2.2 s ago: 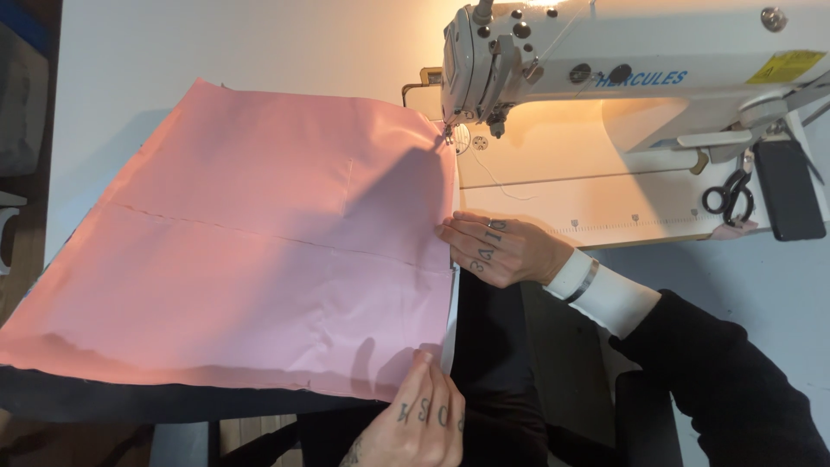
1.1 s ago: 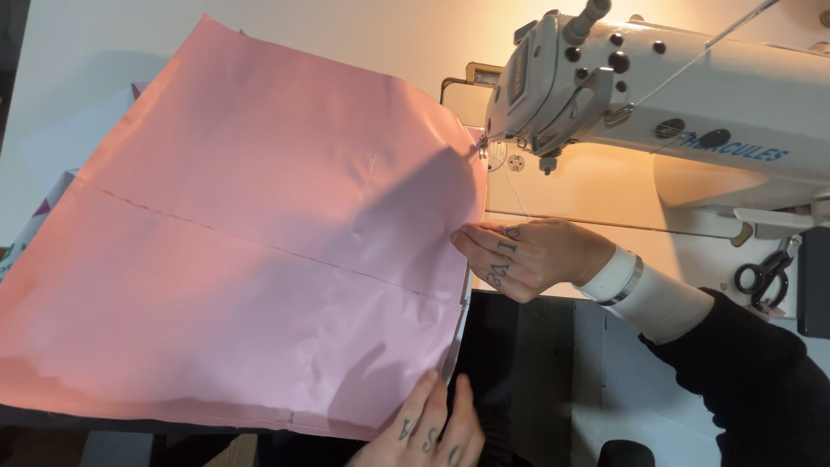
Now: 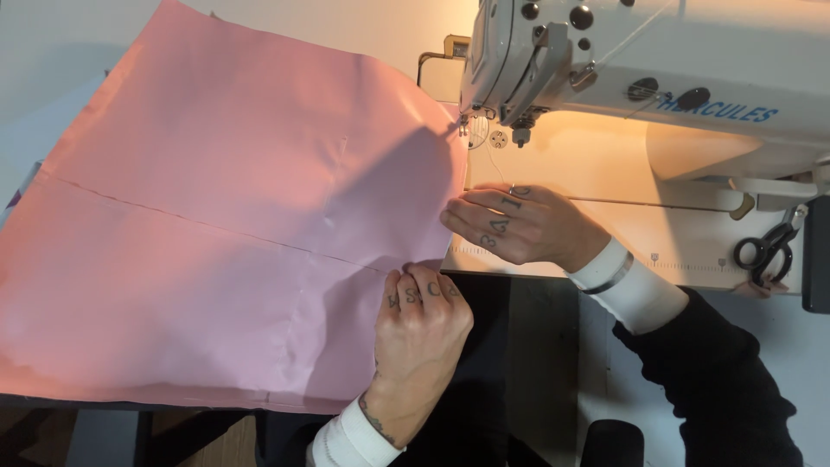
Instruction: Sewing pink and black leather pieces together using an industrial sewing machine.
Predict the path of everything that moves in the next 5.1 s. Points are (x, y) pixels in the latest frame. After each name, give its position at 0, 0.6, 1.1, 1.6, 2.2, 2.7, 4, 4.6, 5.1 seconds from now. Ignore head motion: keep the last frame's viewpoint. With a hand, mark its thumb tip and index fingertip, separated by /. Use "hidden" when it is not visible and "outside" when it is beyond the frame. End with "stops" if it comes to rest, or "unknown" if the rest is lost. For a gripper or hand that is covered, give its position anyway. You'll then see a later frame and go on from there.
pink and black leather piece: (240, 233) (254, 238) (258, 237) (256, 241) (250, 242) (250, 246) (258, 235) (259, 246) (267, 230)
left hand: (427, 288)/(420, 269) (439, 289)/(429, 283) (445, 292)/(433, 292) (437, 284)/(426, 269) (440, 290)/(434, 281) (445, 291)/(437, 286) (438, 187)/(455, 162) (438, 194)/(456, 123) (439, 150)/(459, 128)
right hand: (477, 214)/(445, 210) (458, 240)/(444, 239) (459, 241)/(451, 239) (455, 245)/(451, 246) (455, 247)/(449, 247) (460, 242)/(451, 246) (442, 246)/(442, 243) (439, 255)/(449, 231) (440, 253)/(449, 255)

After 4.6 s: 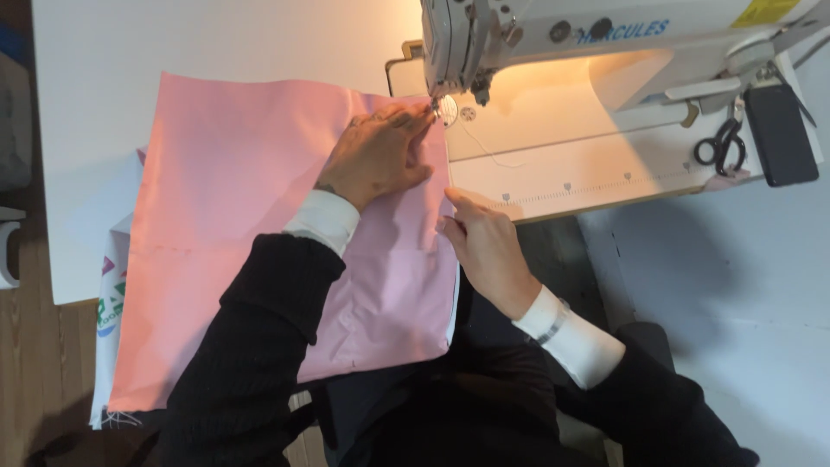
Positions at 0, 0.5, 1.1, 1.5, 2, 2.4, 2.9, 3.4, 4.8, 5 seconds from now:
pink and black leather piece: (288, 244) (291, 231) (293, 237) (292, 230) (290, 229) (295, 231) (296, 233) (294, 221) (282, 196) (285, 185)
left hand: (428, 169)/(428, 105) (419, 131)/(432, 109) (421, 132)/(430, 110) (420, 125)/(430, 105) (421, 119)/(426, 96) (426, 117)/(423, 88) (417, 71)/(423, 48) (420, 68)/(419, 69) (422, 42)/(419, 38) (425, 43)/(423, 34)
right hand: (440, 216)/(443, 195) (441, 217)/(450, 218) (441, 216)/(447, 216) (441, 213)/(446, 210) (437, 202)/(443, 200) (439, 194)/(446, 191) (442, 189)/(449, 192) (442, 178)/(447, 177) (435, 144)/(436, 143) (430, 139)/(432, 136)

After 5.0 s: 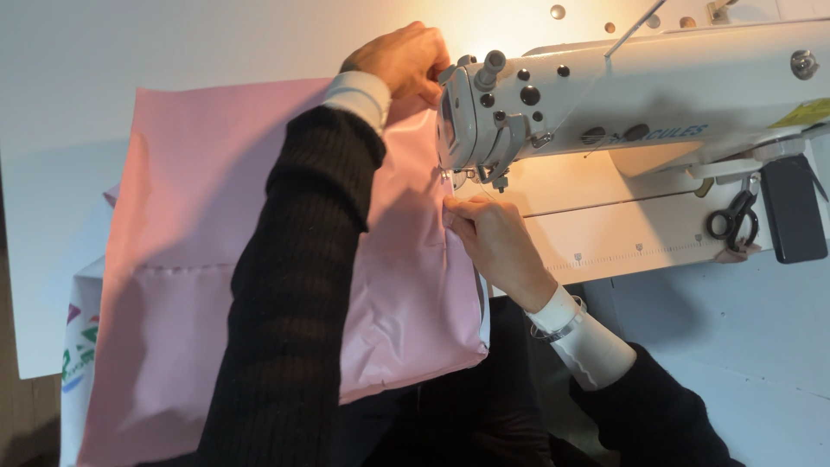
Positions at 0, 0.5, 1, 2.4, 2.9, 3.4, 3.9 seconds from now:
pink and black leather piece: (288, 258) (287, 242) (303, 254) (285, 235) (288, 247) (294, 260) (288, 271)
left hand: (438, 102)/(436, 92) (370, 77)/(378, 36) (113, 260)/(80, 292) (464, 408)/(458, 373) (479, 403)/(463, 372) (474, 398)/(473, 365) (470, 407)/(470, 371)
right hand: (446, 216)/(447, 209) (450, 214)/(448, 197) (456, 216)/(451, 208) (475, 329)/(474, 317) (465, 339)/(463, 327) (453, 331)/(447, 332) (455, 350)/(453, 344)

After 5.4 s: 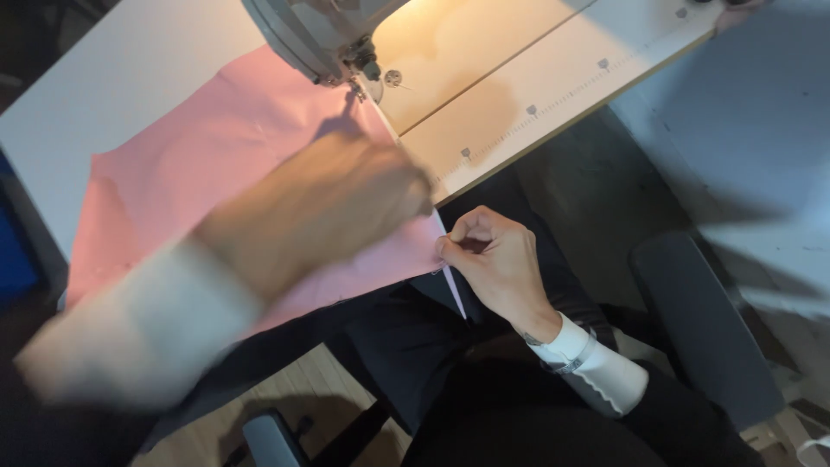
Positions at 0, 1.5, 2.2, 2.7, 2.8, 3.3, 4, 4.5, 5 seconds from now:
pink and black leather piece: (246, 227) (246, 224) (251, 213) (247, 235) (255, 225) (256, 227) (239, 224) (232, 204) (219, 218)
left hand: (392, 214)/(399, 212) (403, 209)/(405, 204) (406, 196)/(411, 184) (412, 212)/(414, 207) (414, 213)/(413, 207) (413, 207)/(415, 203) (346, 171)/(367, 152) (408, 309)/(384, 273) (412, 281)/(396, 259)
right hand: (443, 238)/(455, 239) (437, 244)/(436, 234) (429, 236)/(433, 242) (431, 247)/(428, 258) (432, 244)/(434, 256) (440, 243)/(437, 254) (427, 248)/(420, 256) (425, 240)/(424, 253) (438, 213)/(436, 227)

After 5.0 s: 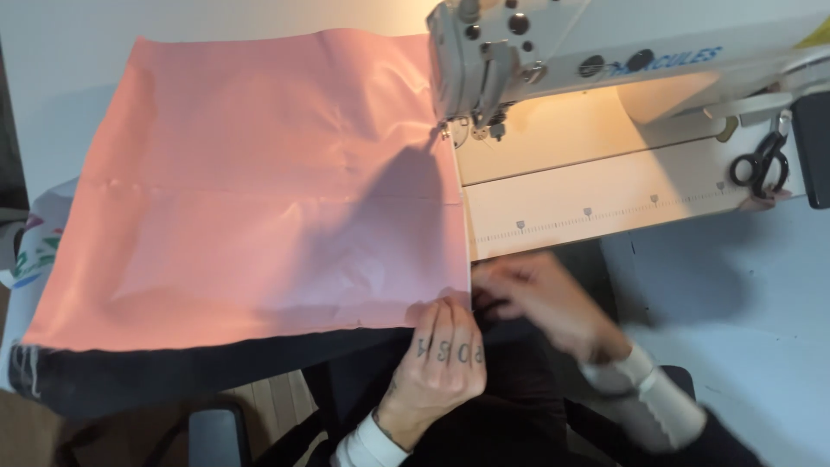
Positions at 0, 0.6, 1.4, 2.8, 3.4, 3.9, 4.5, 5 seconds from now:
pink and black leather piece: (279, 198) (272, 200) (279, 215) (302, 212) (302, 209) (292, 200) stops
left hand: (464, 328)/(454, 301) (474, 337)/(463, 307) (477, 316)/(469, 313) (483, 330)/(480, 311) (485, 336)/(474, 320) (478, 341)/(477, 316) (478, 317)/(474, 293) (482, 317)/(476, 303)
right hand: (485, 267)/(472, 278) (448, 185)/(460, 194) (465, 210)/(465, 217) (465, 200)/(464, 205) (461, 206)/(463, 206) (460, 193)/(466, 200) (464, 195)/(462, 205) (480, 247)/(469, 237)

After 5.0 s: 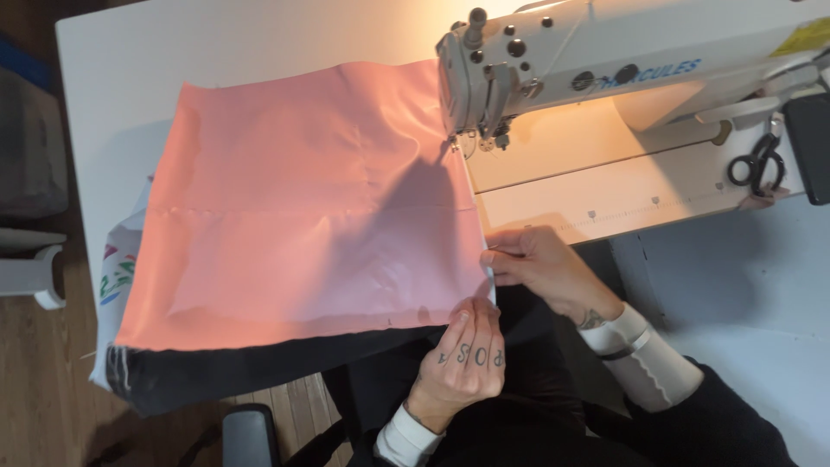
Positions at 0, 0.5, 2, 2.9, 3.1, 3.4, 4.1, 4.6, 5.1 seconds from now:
left hand: (492, 319)/(486, 306) (497, 318)/(492, 310) (480, 222)/(463, 226) (482, 217)/(474, 206) (480, 221)/(472, 204) (498, 263)/(484, 242) (489, 319)/(486, 292) (498, 338)/(488, 312) (487, 341)/(476, 319)
right hand: (487, 255)/(477, 247) (495, 254)/(487, 256) (496, 249)/(487, 247) (490, 229)/(478, 237) (491, 195)/(483, 199) (476, 204)/(474, 213) (480, 218)/(486, 219) (473, 227)/(483, 225) (473, 232)/(497, 227)

